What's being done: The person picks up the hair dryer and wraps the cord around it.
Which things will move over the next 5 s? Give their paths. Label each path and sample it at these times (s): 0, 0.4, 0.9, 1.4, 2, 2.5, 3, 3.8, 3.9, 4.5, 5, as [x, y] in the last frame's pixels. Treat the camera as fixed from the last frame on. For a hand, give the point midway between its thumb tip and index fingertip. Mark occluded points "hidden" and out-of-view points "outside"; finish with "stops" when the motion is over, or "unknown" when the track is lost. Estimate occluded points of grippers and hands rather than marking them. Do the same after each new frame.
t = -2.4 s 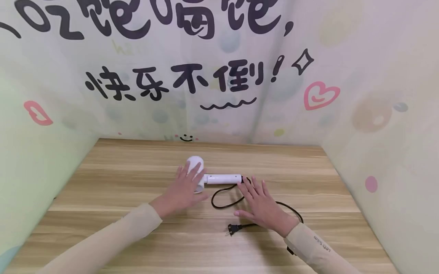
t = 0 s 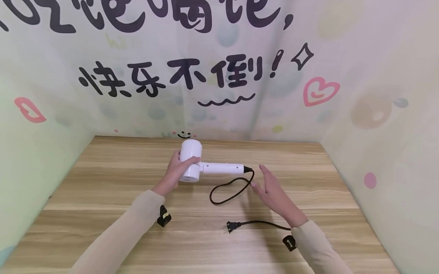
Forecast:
white hair dryer with black cord: [205, 167] [210, 168] [210, 171] [209, 168] [208, 167] [214, 172] [221, 174] [223, 179] [222, 179] [227, 182] [227, 182]
left hand: [191, 154] [196, 153] [196, 155] [193, 152] [193, 153] [200, 157] [205, 159] [207, 168] [206, 169] [211, 169] [213, 169]
right hand: [255, 174] [258, 174] [257, 179] [255, 176] [242, 180] [229, 186] [224, 186] [221, 194] stops

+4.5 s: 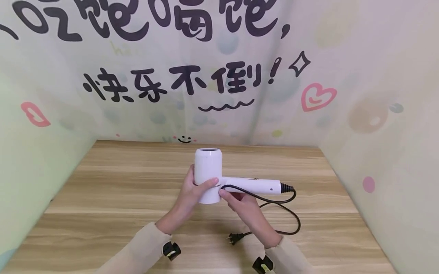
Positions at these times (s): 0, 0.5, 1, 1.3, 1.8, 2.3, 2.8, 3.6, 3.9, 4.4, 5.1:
white hair dryer with black cord: [226, 184] [226, 185] [227, 187] [225, 189] [226, 202] [227, 211] [228, 211] [225, 189] [220, 181] [222, 189] [223, 192]
left hand: [211, 172] [213, 172] [212, 173] [209, 173] [214, 181] [216, 187] [218, 187] [212, 170] [205, 164] [205, 171] [207, 173]
right hand: [221, 194] [221, 196] [222, 199] [219, 194] [230, 202] [236, 200] [236, 200] [226, 206] [217, 207] stops

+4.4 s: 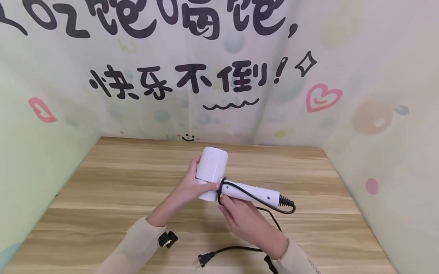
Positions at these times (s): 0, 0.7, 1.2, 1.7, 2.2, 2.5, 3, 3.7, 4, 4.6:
white hair dryer with black cord: [227, 188] [228, 191] [227, 193] [229, 200] [227, 211] [228, 210] [224, 198] [222, 181] [225, 184] [226, 188]
left hand: [210, 170] [212, 172] [211, 174] [217, 180] [217, 187] [217, 185] [214, 176] [204, 164] [207, 167] [208, 169]
right hand: [220, 206] [221, 207] [231, 198] [233, 197] [240, 192] [239, 194] [234, 198] [217, 208] [218, 207] [225, 206]

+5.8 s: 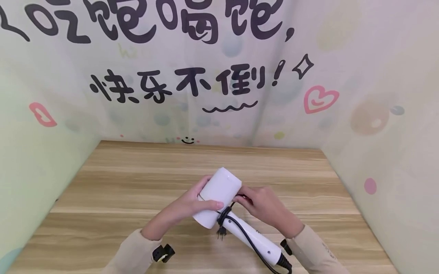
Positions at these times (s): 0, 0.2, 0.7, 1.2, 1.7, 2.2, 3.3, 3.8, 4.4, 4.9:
white hair dryer with black cord: [229, 219] [229, 217] [227, 205] [227, 195] [227, 195] [227, 193] [224, 185] [228, 193] [228, 209] [232, 216]
left hand: [221, 190] [222, 190] [221, 184] [212, 174] [214, 175] [211, 174] [205, 171] [210, 173] [216, 182] [223, 189]
right hand: [235, 199] [235, 202] [231, 207] [228, 213] [222, 216] [226, 209] [227, 202] [228, 206] [236, 207] [241, 204]

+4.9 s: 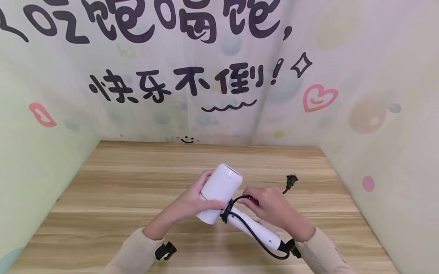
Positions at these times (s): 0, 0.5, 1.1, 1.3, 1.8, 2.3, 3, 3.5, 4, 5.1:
white hair dryer with black cord: [231, 214] [228, 202] [224, 186] [225, 184] [228, 186] [229, 188] [229, 200] [232, 219] [232, 218] [221, 198]
left hand: [222, 187] [218, 180] [209, 171] [209, 171] [211, 173] [212, 174] [217, 181] [224, 192] [224, 194] [206, 178]
right hand: [241, 202] [240, 203] [233, 207] [225, 210] [217, 214] [222, 212] [232, 204] [236, 203] [241, 204] [229, 199]

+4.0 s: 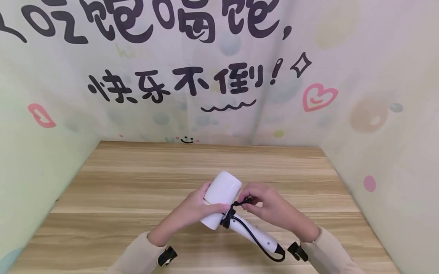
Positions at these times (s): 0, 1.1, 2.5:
white hair dryer with black cord: [231, 219] [220, 198] hidden
left hand: [223, 194] [205, 178] unknown
right hand: [240, 205] [228, 199] unknown

